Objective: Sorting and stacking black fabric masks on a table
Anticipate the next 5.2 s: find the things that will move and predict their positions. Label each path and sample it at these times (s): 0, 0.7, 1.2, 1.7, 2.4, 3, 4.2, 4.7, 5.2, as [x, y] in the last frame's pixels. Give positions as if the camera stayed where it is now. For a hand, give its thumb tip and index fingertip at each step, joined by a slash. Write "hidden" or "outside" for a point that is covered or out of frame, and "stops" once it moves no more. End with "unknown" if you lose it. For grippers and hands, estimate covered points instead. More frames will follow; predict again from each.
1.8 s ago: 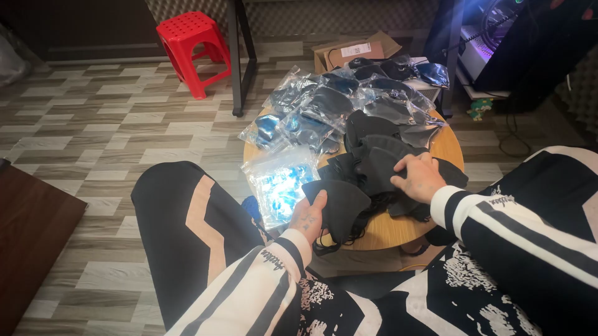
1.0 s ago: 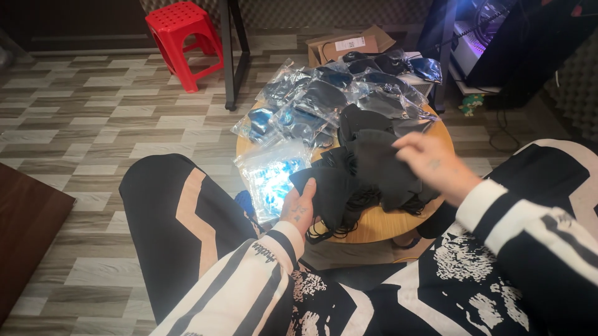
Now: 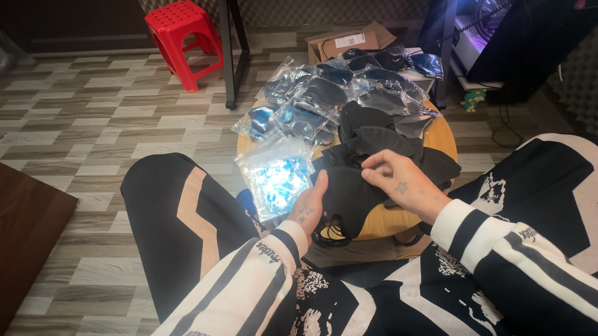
black fabric mask: hidden [385, 149] [385, 149] [385, 149] [381, 149] [375, 151] [345, 195] [345, 198] hidden
left hand: [325, 169]/[318, 189] [312, 158]/[329, 155] [333, 177]/[326, 187] [310, 184]/[303, 190] [312, 186]/[304, 191] [309, 186]/[301, 192] [339, 175]/[332, 182] [326, 170]/[314, 188] [308, 155]/[330, 153]
right hand: [366, 173]/[367, 169] [360, 175]/[350, 184] [360, 179]/[357, 182] [388, 173]/[388, 160] [388, 179]/[386, 166] [387, 160]/[395, 149] [363, 179]/[365, 176] [361, 175]/[361, 171] [362, 174]/[349, 188]

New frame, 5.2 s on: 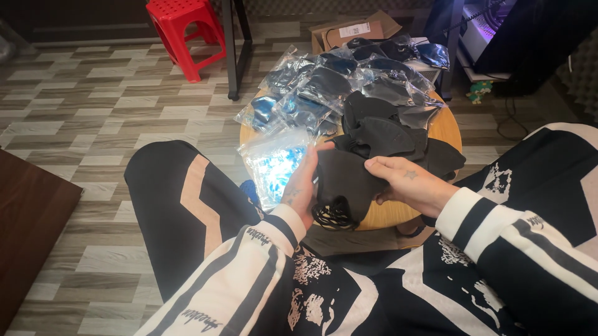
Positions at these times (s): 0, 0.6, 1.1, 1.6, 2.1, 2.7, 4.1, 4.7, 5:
black fabric mask: [387, 136] [387, 136] [387, 136] [380, 140] [378, 143] [404, 139] [353, 186] hidden hidden
left hand: [312, 143]/[335, 142] [329, 169]/[315, 181] [315, 171]/[308, 178] [314, 172]/[307, 179] [318, 171]/[310, 178] [311, 163]/[296, 175] [330, 163]/[320, 176] [318, 144]/[339, 140] [339, 148]/[352, 153]
right hand: [367, 163]/[353, 177] [366, 162]/[363, 168] [388, 166]/[389, 148] [390, 168]/[391, 159] [399, 158]/[395, 151] [432, 125]/[426, 121] [368, 163]/[369, 156] [366, 160]/[356, 170] [364, 158]/[358, 168]

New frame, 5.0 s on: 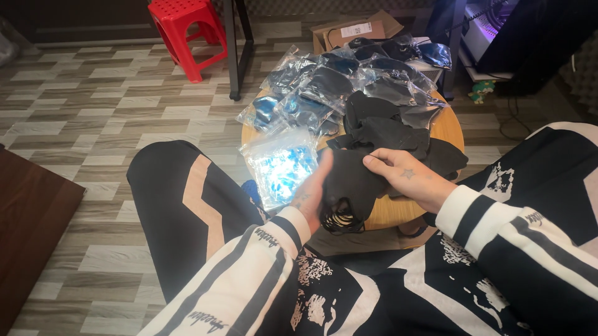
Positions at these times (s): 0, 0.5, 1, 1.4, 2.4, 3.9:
stack of black fabric masks: [349, 185] [342, 184] [342, 182] [345, 182] [331, 180] [347, 183]
black fabric mask: [389, 134] [389, 134] [386, 138] [386, 143] [364, 183] [349, 179]
left hand: [341, 147]/[354, 153] [320, 172]/[312, 177] [325, 169]/[316, 175] [322, 171]/[314, 177] [316, 169]/[307, 177] [318, 141]/[340, 136]
right hand: [366, 158]/[360, 168] [383, 159]/[386, 150] [383, 168]/[389, 151] [385, 162]/[391, 156] [376, 154]/[362, 156] [368, 159]/[360, 170]

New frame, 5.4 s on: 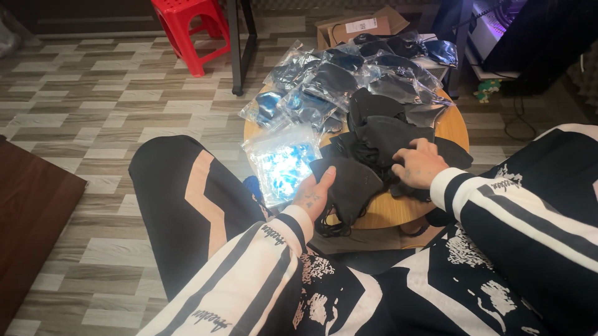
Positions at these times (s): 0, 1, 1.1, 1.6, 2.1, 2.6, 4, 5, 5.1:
stack of black fabric masks: [349, 187] [340, 183] [338, 181] [343, 190] [353, 190] [354, 189] [341, 183] stops
black fabric mask: [389, 139] [406, 138] [402, 153] [357, 185] [359, 184] hidden hidden hidden hidden
black fabric mask: hidden hidden hidden [392, 135] [392, 135] [392, 135] [392, 135] [385, 143] [385, 145]
left hand: [327, 167]/[320, 172] [320, 165]/[311, 170] [320, 163]/[301, 172] [338, 160]/[332, 165] [328, 150]/[323, 172] [335, 157]/[321, 173] [317, 169]/[307, 176] [320, 171]/[313, 178] [320, 171]/[312, 177]
right hand: [396, 167]/[398, 157] [433, 119]/[429, 114] [427, 132]/[419, 130] [373, 164]/[373, 160] [376, 161]/[378, 160] [374, 165]/[366, 170] [386, 155]/[385, 153] [396, 160]/[398, 149] [401, 157]/[400, 147]

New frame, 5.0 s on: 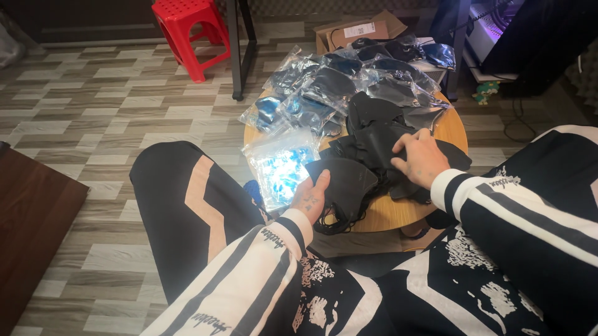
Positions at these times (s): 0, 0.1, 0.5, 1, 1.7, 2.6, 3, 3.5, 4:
stack of black fabric masks: [345, 187] [345, 187] [344, 186] [332, 182] [347, 192] [350, 183] stops
black fabric mask: [382, 146] [382, 148] [396, 149] [374, 181] [360, 185] [354, 175] hidden hidden hidden
left hand: [319, 174]/[312, 181] [319, 174]/[311, 181] [323, 170]/[315, 176] [324, 166]/[315, 171] [323, 152]/[326, 175] [321, 138]/[346, 138] [335, 165]/[326, 178] [320, 172]/[314, 182] [323, 170]/[315, 180]
right hand: [395, 162]/[396, 152] [399, 159]/[398, 150] [415, 135]/[414, 129] [394, 162]/[380, 163] [377, 169]/[378, 162] [370, 160]/[358, 179] [365, 158]/[362, 171] [384, 168]/[388, 159] [386, 162]/[388, 158]

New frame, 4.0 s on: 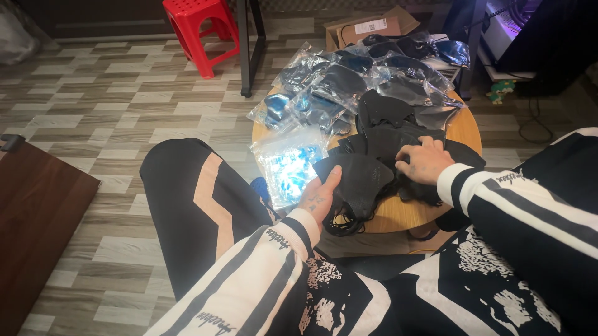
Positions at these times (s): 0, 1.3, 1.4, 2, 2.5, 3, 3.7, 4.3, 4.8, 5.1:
stack of black fabric masks: [358, 183] [349, 176] [344, 175] [355, 189] [361, 189] [358, 185] [368, 191] [390, 163] [396, 161] [396, 161]
black fabric mask: [392, 146] [422, 142] [401, 170] [370, 185] [370, 188] hidden hidden hidden hidden hidden
clear plastic bag: [291, 167] [291, 167] [291, 167] [291, 167] [291, 167] [291, 167] [291, 167] [291, 167] [303, 164] [303, 165]
left hand: [334, 170]/[324, 179] [332, 161]/[328, 164] [333, 162]/[328, 164] [348, 159]/[343, 162] [339, 156]/[334, 171] [327, 144]/[346, 142] [358, 170]/[348, 164] [336, 165]/[325, 162] [322, 179]/[303, 161] [297, 170]/[277, 162]
right hand: [398, 163]/[399, 159] [442, 124]/[436, 130] [414, 152]/[409, 150] [388, 171]/[390, 171] [384, 167]/[387, 161] [379, 161]/[369, 175] [381, 168]/[379, 174] [411, 159]/[416, 158] [406, 160]/[406, 162] [401, 160]/[401, 160]

